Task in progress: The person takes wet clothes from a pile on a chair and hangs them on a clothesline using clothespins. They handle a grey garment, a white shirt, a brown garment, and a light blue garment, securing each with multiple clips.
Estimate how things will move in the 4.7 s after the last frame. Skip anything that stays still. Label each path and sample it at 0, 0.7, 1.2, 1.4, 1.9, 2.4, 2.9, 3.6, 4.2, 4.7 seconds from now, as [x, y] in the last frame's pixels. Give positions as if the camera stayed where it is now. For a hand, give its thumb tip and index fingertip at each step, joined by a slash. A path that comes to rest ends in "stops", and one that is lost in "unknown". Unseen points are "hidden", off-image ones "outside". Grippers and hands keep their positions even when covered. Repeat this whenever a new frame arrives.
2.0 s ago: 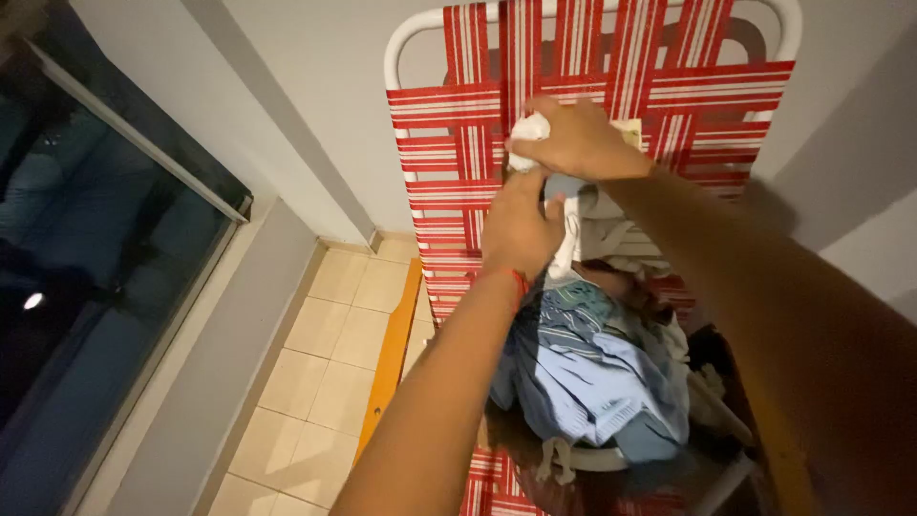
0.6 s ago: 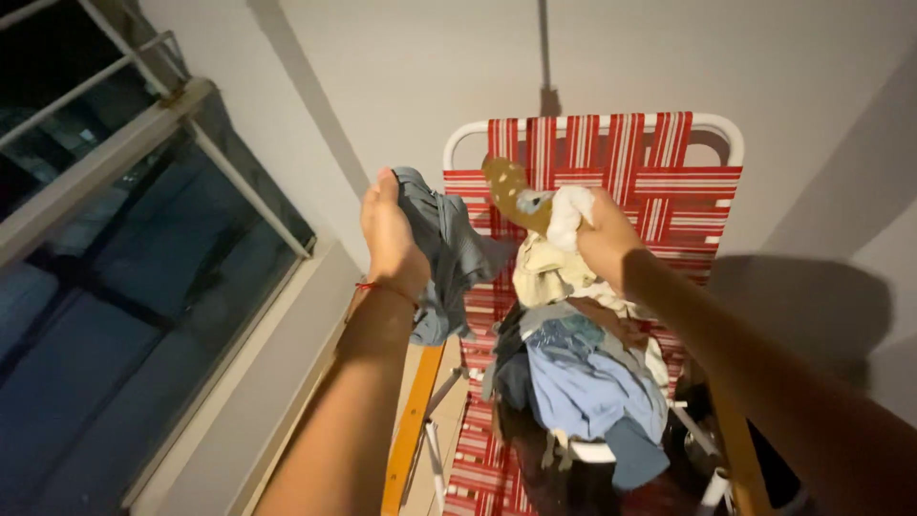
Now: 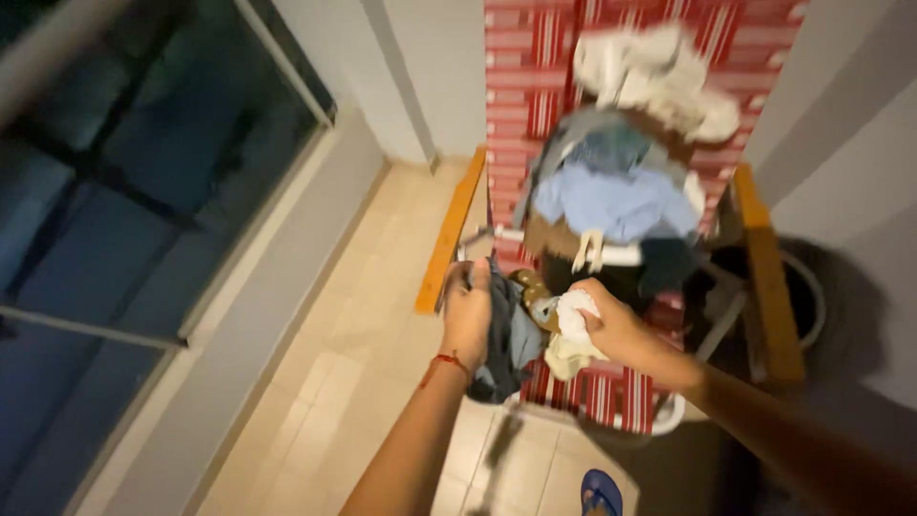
grey garment: [504, 337] [503, 363] [503, 361] [502, 392] [569, 453] outside hidden hidden hidden hidden
bunch of white and brown socks: [565, 324] [545, 338] [561, 342] [561, 342] [561, 342] [561, 342] hidden hidden hidden hidden
left hand: [479, 259]/[481, 267] [484, 320]/[464, 317] [495, 348]/[481, 336] [489, 356]/[476, 362] [545, 416]/[520, 360] unknown
right hand: [577, 309]/[567, 287] [554, 332]/[551, 317] [520, 339]/[521, 373] [530, 366]/[519, 374] [521, 339]/[519, 322] [507, 378]/[403, 317] unknown

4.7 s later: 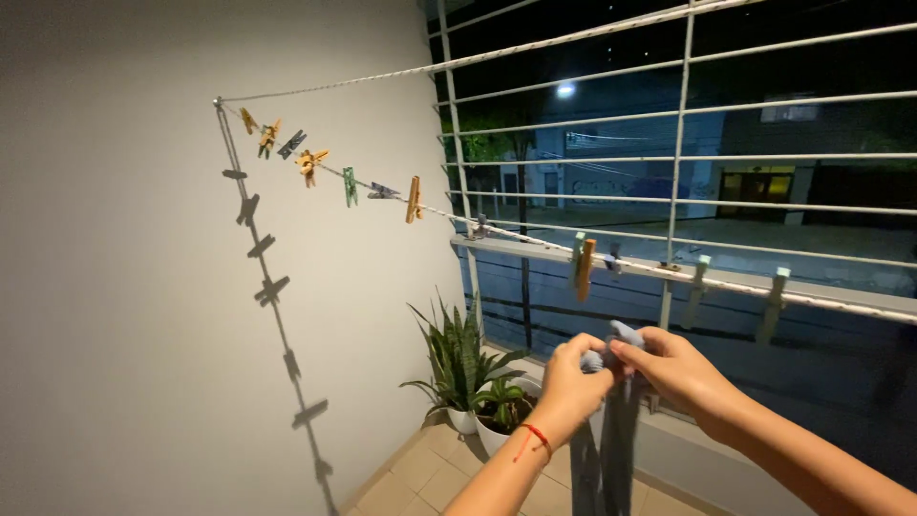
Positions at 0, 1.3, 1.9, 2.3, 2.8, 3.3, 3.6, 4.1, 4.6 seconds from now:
grey garment: [605, 444] [656, 502] [642, 489] [666, 478] [771, 511] [706, 492] [704, 459] [752, 471] [722, 456]
green clothespin: [774, 304] [767, 343] [725, 316] [822, 379] outside [791, 370] [826, 310] [822, 268] [755, 307]
green clothespin: [696, 291] [696, 291] [714, 286] [779, 378] [899, 357] [873, 351] [860, 348] [840, 343] [840, 343]
left hand: [616, 364]/[608, 354] [685, 334]/[667, 330] [701, 330]/[697, 344] [753, 303]/[753, 296] [797, 333]/[784, 341] [778, 344]/[750, 345] [739, 308]/[747, 284] [728, 300]/[760, 293] [722, 300]/[749, 298]
right hand: [609, 349]/[613, 356] [718, 365]/[756, 403] [680, 310]/[681, 320] [776, 393]/[770, 398] outside [838, 371]/[814, 362] [878, 317]/[832, 283] [806, 282]/[814, 323] [787, 327]/[815, 330]

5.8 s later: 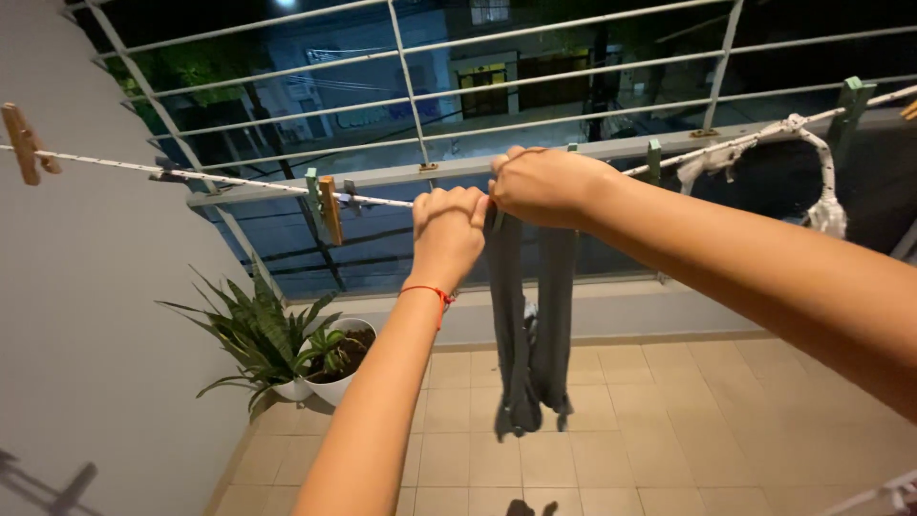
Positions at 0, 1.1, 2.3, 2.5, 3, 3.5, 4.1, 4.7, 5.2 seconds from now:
grey garment: [530, 327] [640, 226] stops
green clothespin: [497, 215] [509, 181] hidden hidden hidden hidden hidden hidden hidden
left hand: [485, 200]/[479, 216] [749, 329]/[773, 322] outside outside outside outside outside outside outside
right hand: [516, 189]/[525, 197] outside/[906, 373] outside outside outside outside outside outside outside

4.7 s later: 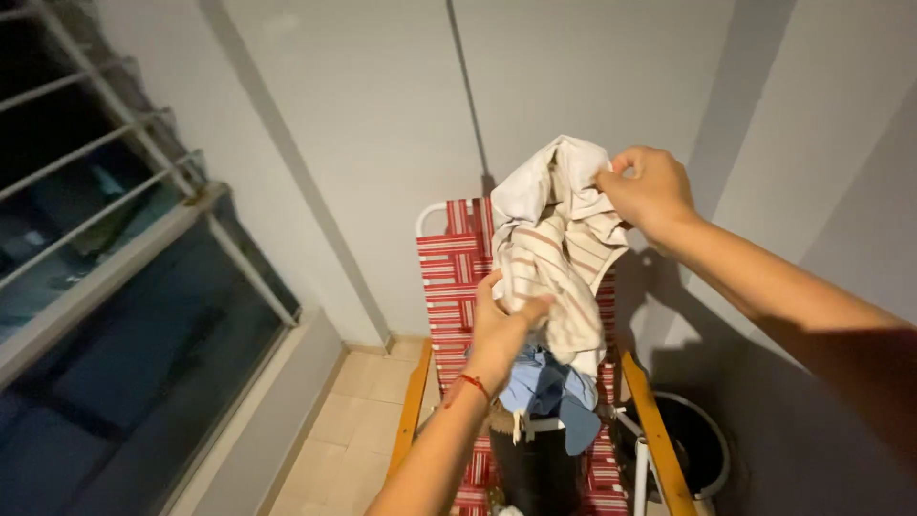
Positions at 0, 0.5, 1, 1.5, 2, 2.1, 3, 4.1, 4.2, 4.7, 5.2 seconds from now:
white striped shirt: [559, 251] [486, 474] outside outside outside outside outside outside outside outside outside
left hand: [563, 300]/[509, 270] [363, 344]/[341, 319] outside outside outside outside outside outside outside outside outside
right hand: [592, 176]/[605, 179] [586, 327]/[575, 298] outside outside outside outside outside outside outside outside outside

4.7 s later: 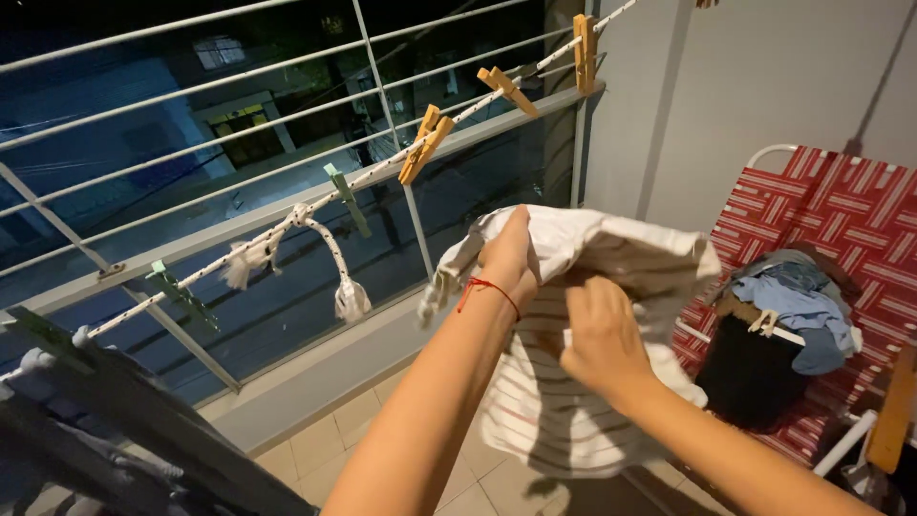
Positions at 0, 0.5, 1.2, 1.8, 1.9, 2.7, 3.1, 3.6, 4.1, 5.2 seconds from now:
white striped shirt: [580, 337] [584, 324] [516, 311] [448, 411] [458, 413] outside outside outside outside outside
left hand: [539, 194]/[506, 240] [543, 237]/[518, 257] [503, 248]/[500, 254] [416, 335]/[437, 290] [384, 346]/[397, 307] outside outside outside outside outside
right hand: [588, 331]/[577, 315] [589, 308]/[570, 288] [635, 432]/[631, 425] [482, 305]/[469, 296] [451, 303]/[444, 296] [285, 351]/[302, 360] [290, 508]/[302, 474] [237, 379]/[227, 385] outside/[67, 493] outside

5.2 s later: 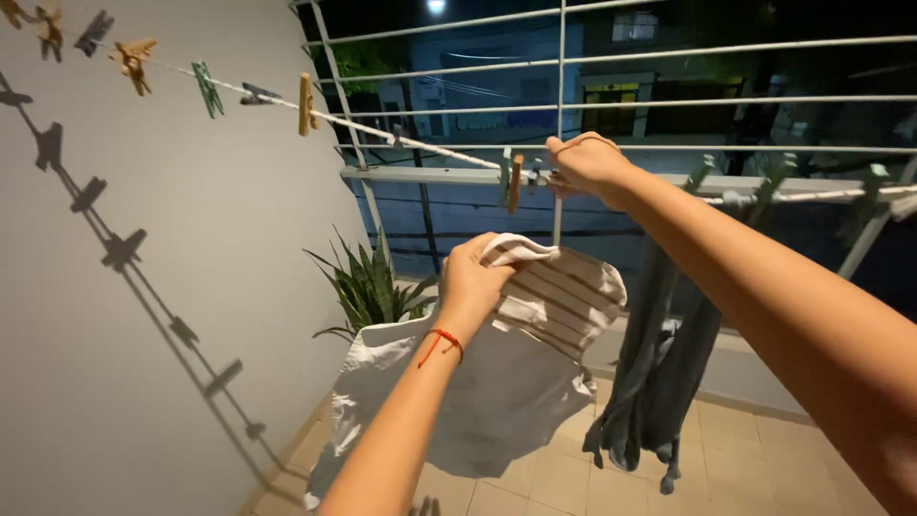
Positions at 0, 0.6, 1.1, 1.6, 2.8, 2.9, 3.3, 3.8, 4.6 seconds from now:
white striped shirt: [480, 365] [528, 360] [544, 361] [485, 359] [476, 347] [482, 333] [528, 307] [553, 309] [533, 342]
grey clothespin: [537, 175] [538, 186] [387, 164] stops
green clothespin: [504, 176] [504, 176] [504, 176] [490, 202] [367, 170] stops
wooden clothespin: [514, 183] [514, 183] [514, 183] [498, 203] [453, 189] [488, 186] [610, 154] [579, 187] [562, 157]
left hand: [519, 271]/[514, 249] [493, 268]/[489, 248] [540, 268]/[539, 247] [503, 266]/[511, 249] [475, 259]/[474, 245] [475, 230]/[473, 229] [483, 167]/[489, 144] [530, 207]/[499, 183] [554, 226]/[534, 240]
right hand: [537, 153]/[542, 170] [555, 145]/[559, 147] [552, 203]/[577, 217] [532, 209]/[533, 226] [550, 229]/[545, 241] [550, 228]/[572, 231] [632, 196]/[643, 191] [600, 222]/[636, 218] [606, 177]/[619, 192]

